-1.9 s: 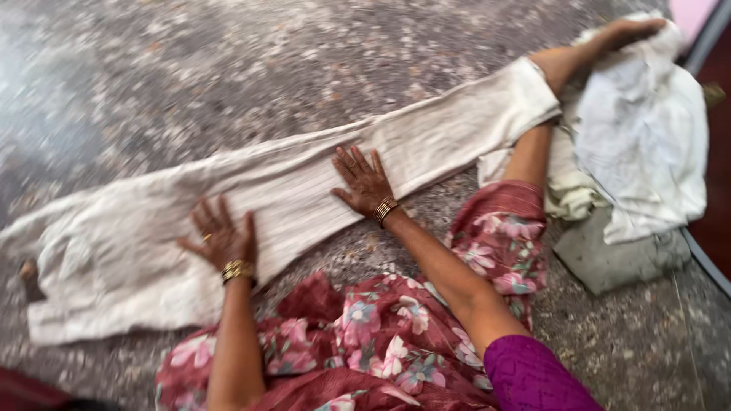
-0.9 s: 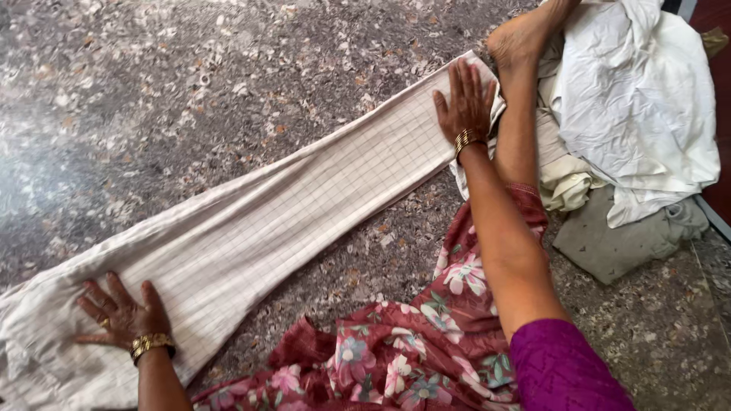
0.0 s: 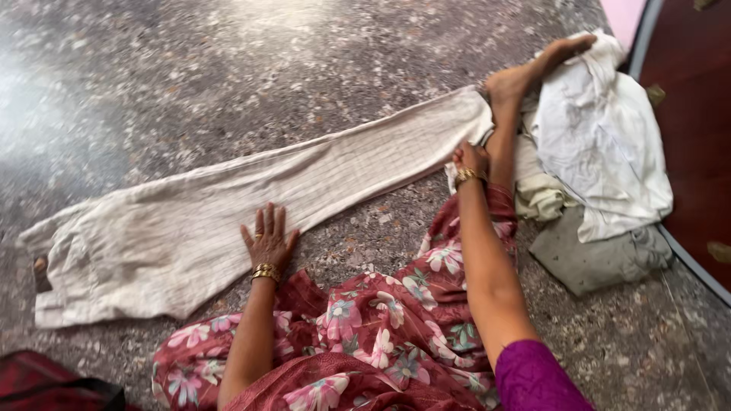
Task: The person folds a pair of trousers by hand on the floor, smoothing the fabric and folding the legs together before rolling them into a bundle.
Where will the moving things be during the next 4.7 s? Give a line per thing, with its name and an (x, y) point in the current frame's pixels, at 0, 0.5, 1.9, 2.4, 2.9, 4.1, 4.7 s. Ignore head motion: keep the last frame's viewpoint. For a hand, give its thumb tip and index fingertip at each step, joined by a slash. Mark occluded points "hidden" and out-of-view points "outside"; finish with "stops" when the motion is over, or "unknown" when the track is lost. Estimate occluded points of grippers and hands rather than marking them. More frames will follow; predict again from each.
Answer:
cream checked trousers: (246, 205) (246, 205) (258, 203) (244, 211) (236, 219) (288, 197) (290, 185)
left hand: (298, 232)/(281, 207) (301, 224)/(285, 201) (215, 246)/(211, 235) (116, 287)/(120, 298) (103, 288)/(109, 296) (228, 265)/(233, 241) (225, 216)/(212, 197)
right hand: (466, 134)/(468, 136) (468, 136)/(475, 139) (306, 231)/(303, 201) (307, 232)/(298, 226) (298, 236)/(294, 231) (259, 213)/(272, 196) (280, 196)/(292, 170)

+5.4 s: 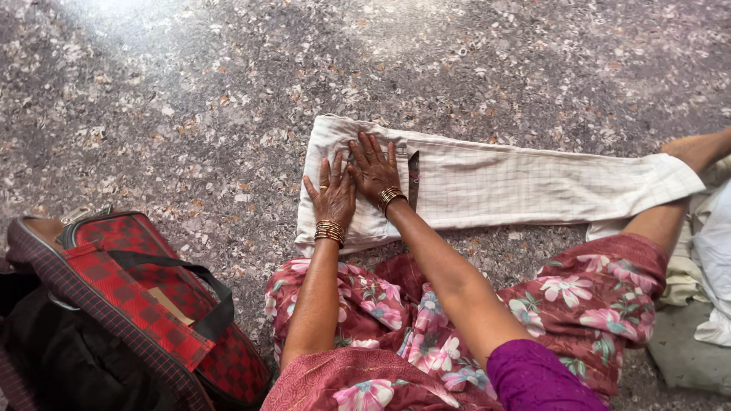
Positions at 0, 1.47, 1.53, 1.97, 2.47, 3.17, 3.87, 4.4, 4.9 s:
cream checked trousers: (457, 183) (394, 194) (394, 194) (413, 192) (353, 200) (342, 191) (340, 188) (358, 201) (364, 198)
left hand: (354, 183)/(351, 163) (427, 227)/(423, 200) (430, 226)/(426, 200) (425, 229)/(425, 204) (407, 195)/(427, 193) (431, 203)/(418, 198) (436, 200)/(420, 185) (448, 217)/(435, 200) (498, 214)/(494, 187)
right hand: (352, 165)/(353, 140) (608, 207)/(607, 208) (611, 205)/(609, 206) (636, 172)/(639, 187) (498, 203)/(504, 188) (540, 191)/(550, 181) (501, 180)/(512, 162) (549, 208)/(563, 201) (497, 204)/(504, 181)

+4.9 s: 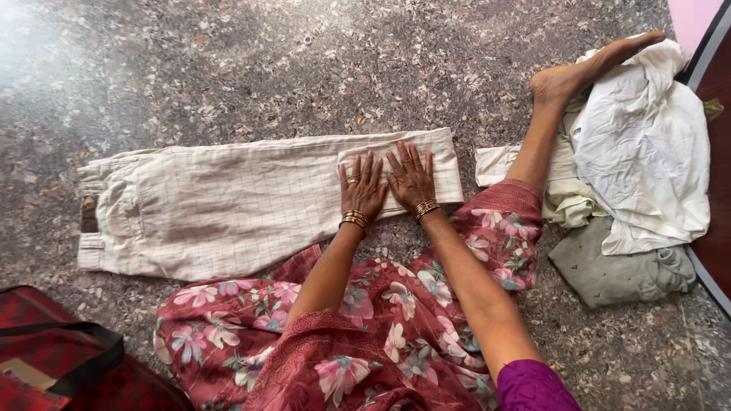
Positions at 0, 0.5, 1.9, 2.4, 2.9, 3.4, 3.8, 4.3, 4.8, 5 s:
cream checked trousers: (257, 200) (252, 196) (268, 208) (273, 197) (267, 209) (274, 208) (262, 208) (241, 211) (226, 204) (228, 208)
left hand: (387, 183)/(379, 159) (363, 166)/(351, 143) outside (399, 235)/(394, 201) (400, 230)/(394, 200) (394, 234)/(396, 208) (395, 238)/(387, 206) (395, 228)/(370, 198) (324, 219)/(336, 206) (326, 221)/(331, 224)
right hand: (388, 175)/(388, 151) (415, 160)/(426, 134) (463, 187)/(469, 179) (460, 194)/(464, 186) (455, 193)/(461, 178) (457, 196)/(459, 191) (459, 178)/(464, 174) (393, 175)/(398, 166) (312, 229)/(310, 211) (354, 206)/(363, 188)

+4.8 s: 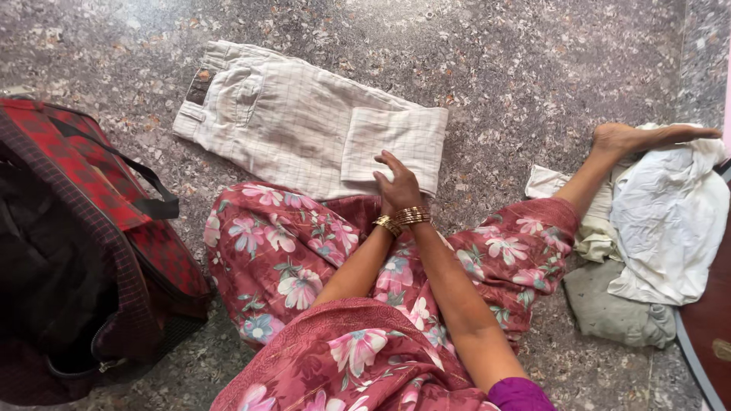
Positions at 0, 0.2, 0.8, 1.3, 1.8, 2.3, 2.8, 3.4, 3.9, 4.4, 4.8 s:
cream checked trousers: (308, 126) (308, 131) (308, 128) (322, 135) (333, 131) (337, 136) (328, 134) (326, 145) (346, 140) (357, 133) (345, 131)
left hand: (389, 170)/(401, 165) (387, 175)/(387, 180) (360, 155)/(355, 152) (369, 165)/(353, 157) (377, 148)/(364, 127) (416, 156)/(416, 133) (401, 147)/(399, 123) (370, 160)/(355, 142) (403, 169)/(394, 144) (407, 161)/(407, 145) (351, 155)/(370, 152)
right hand: (380, 174)/(385, 157) (420, 169)/(432, 156) (423, 175)/(441, 170) (444, 173)/(459, 158) (415, 159)/(424, 137) (416, 157)/(423, 137) (416, 158)/(427, 136) (446, 179)/(465, 170) (460, 178)/(465, 166) (440, 141)/(447, 129) (379, 130)/(397, 118)

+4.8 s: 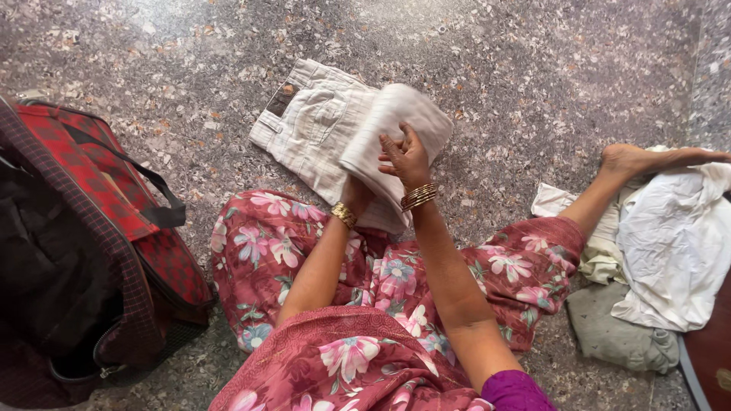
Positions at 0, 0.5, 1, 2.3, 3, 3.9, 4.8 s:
cream checked trousers: (352, 137) (347, 141) (384, 157) (388, 161) (356, 157) (347, 140) (321, 141)
left hand: (356, 161)/(375, 158) (340, 164)/(346, 165) (474, 219)/(480, 191) (426, 181)/(421, 163) (318, 147)/(299, 124) (390, 189)/(384, 166) (374, 159)/(363, 133)
right hand: (387, 138)/(405, 126) (418, 176)/(432, 167) (506, 178)/(517, 165) (558, 214)/(571, 201) (528, 205)/(547, 190) (447, 171)/(452, 151) (475, 187)/(483, 187)

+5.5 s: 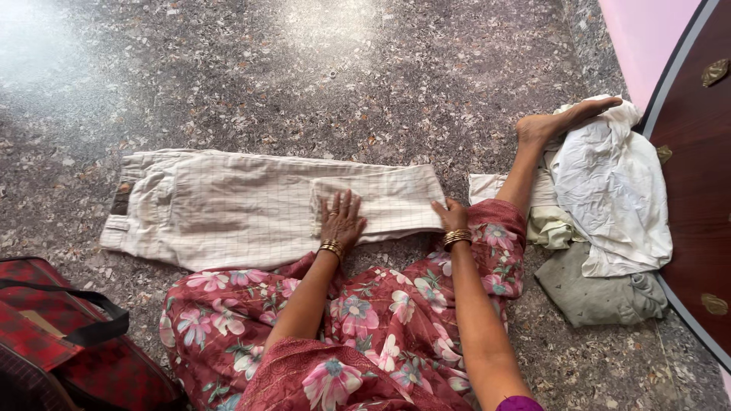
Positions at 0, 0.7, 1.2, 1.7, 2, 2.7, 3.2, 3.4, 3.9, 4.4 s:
cream checked trousers: (268, 208) (253, 193) (236, 186) (244, 195) (259, 194) (296, 208) (300, 214) (301, 215) (298, 209) (304, 200)
left hand: (365, 219)/(358, 197) (375, 238)/(357, 203) (333, 206)/(337, 204) (315, 227)/(320, 227) (306, 223)/(296, 225) (366, 214)/(361, 192) (365, 213)/(359, 191) (363, 211)/(354, 188) (338, 206)/(327, 184) (334, 198)/(313, 184)
right hand: (430, 200)/(433, 200) (384, 161)/(386, 152) (320, 172)/(322, 162) (350, 204)/(366, 194) (349, 208)/(371, 192) (396, 206)/(407, 187) (369, 212)/(375, 189) (369, 211)/(379, 187) (375, 204)/(392, 179) (369, 192)/(382, 167)

